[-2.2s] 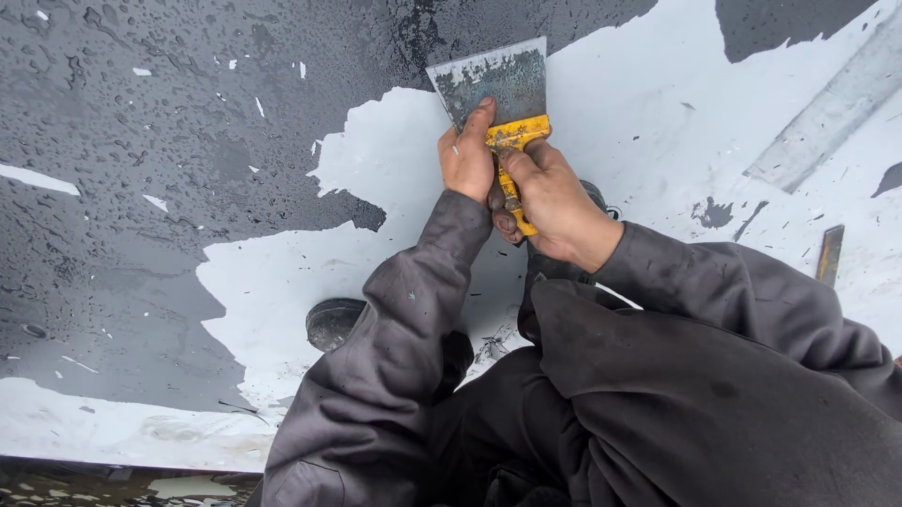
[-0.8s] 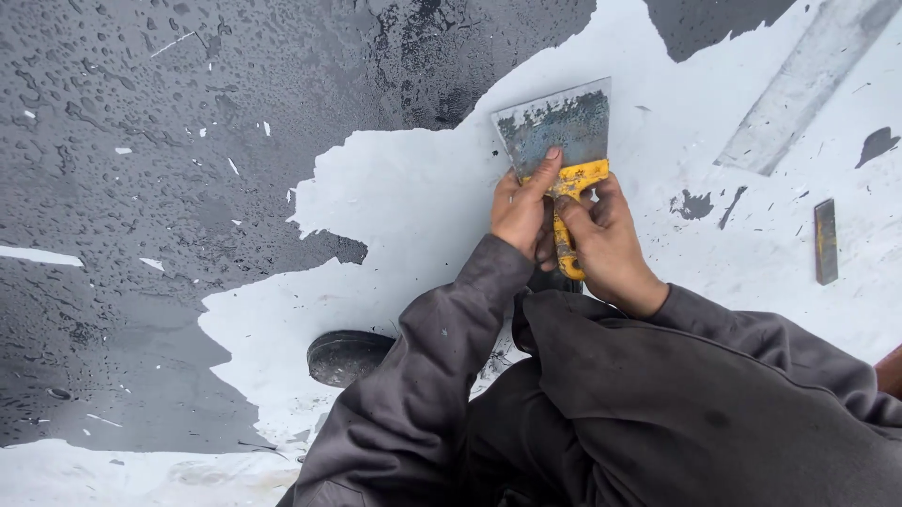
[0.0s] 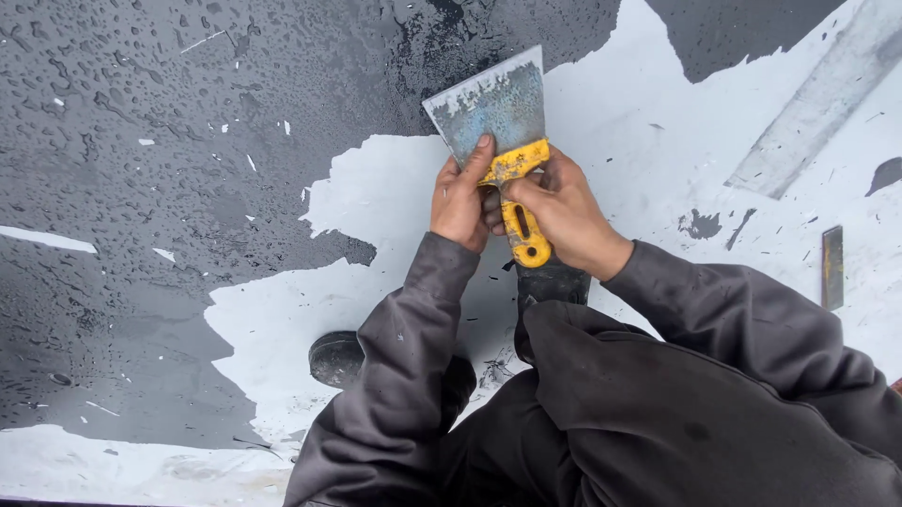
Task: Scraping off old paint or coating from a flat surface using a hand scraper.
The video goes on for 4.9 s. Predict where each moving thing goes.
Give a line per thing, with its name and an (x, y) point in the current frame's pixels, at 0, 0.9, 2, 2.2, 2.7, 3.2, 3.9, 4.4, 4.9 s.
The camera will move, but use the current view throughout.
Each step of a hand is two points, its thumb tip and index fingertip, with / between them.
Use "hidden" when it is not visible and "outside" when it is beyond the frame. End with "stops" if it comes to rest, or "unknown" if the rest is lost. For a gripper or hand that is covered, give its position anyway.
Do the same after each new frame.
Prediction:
wide metal scraper with yellow handle: (506, 146) (451, 115) (530, 140) (401, 144) (570, 150) (397, 164) (538, 142) (498, 157) (558, 141)
left hand: (480, 131)/(493, 146) (426, 112)/(456, 108) (488, 136)/(505, 138) (375, 150)/(408, 143) (530, 139)/(547, 145) (370, 161)/(406, 157) (493, 125)/(511, 127) (456, 150)/(476, 153) (519, 125)/(536, 126)
right hand: (513, 175)/(517, 147) (457, 123)/(478, 75) (519, 153)/(544, 120) (409, 156)/(423, 112) (562, 162)/(582, 128) (407, 168)/(419, 119) (522, 146)/(543, 113) (491, 168)/(500, 133) (551, 143)/(569, 110)

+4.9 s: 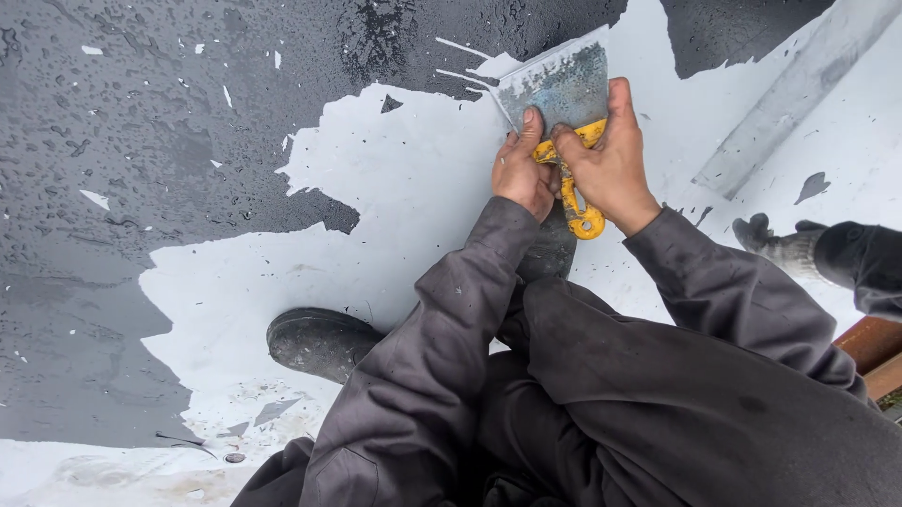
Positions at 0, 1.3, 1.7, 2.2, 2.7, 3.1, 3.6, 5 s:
wide metal scraper with yellow handle: (567, 127) (571, 119) (541, 90) (370, 95) (584, 97) (453, 107) (571, 120) (556, 117)
left hand: (530, 104)/(542, 112) (524, 101)/(546, 111) (500, 81)/(520, 89) (328, 105)/(366, 84) (545, 93)/(571, 95) (434, 107)/(459, 107) (533, 107)/(550, 111) (518, 105)/(538, 110)
right hand: (563, 125)/(587, 94) (564, 114)/(578, 80) (535, 93)/(550, 55) (378, 105)/(376, 22) (580, 107)/(600, 73) (462, 116)/(479, 69) (561, 123)/(584, 96) (547, 122)/(568, 90)

